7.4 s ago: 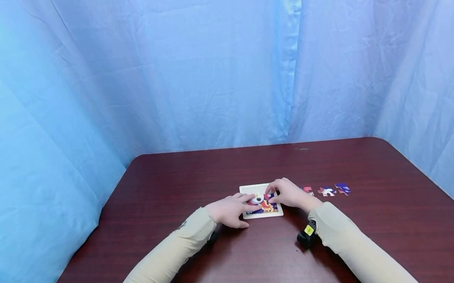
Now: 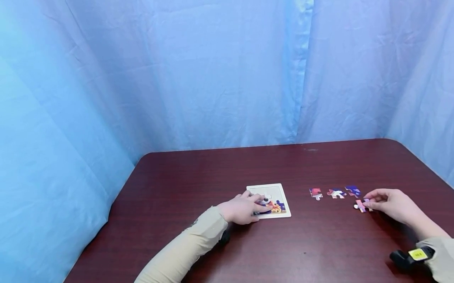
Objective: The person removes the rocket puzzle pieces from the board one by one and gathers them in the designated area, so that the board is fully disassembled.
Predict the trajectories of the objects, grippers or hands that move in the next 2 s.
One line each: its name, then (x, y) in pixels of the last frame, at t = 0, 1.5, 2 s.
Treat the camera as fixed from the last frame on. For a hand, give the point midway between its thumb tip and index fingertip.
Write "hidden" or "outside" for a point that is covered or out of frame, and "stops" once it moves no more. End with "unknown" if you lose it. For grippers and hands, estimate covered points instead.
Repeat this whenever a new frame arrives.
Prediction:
right hand: (367, 201) (365, 200) (357, 194)

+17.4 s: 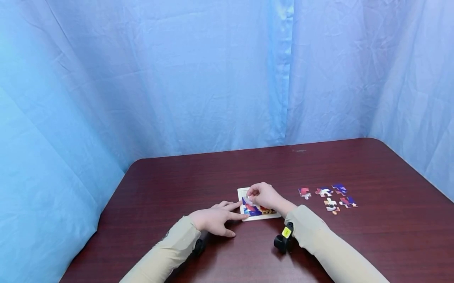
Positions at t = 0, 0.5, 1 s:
purple, pink and white puzzle piece: (248, 201) (252, 192) (255, 192)
right hand: (252, 197) (257, 189) (259, 189)

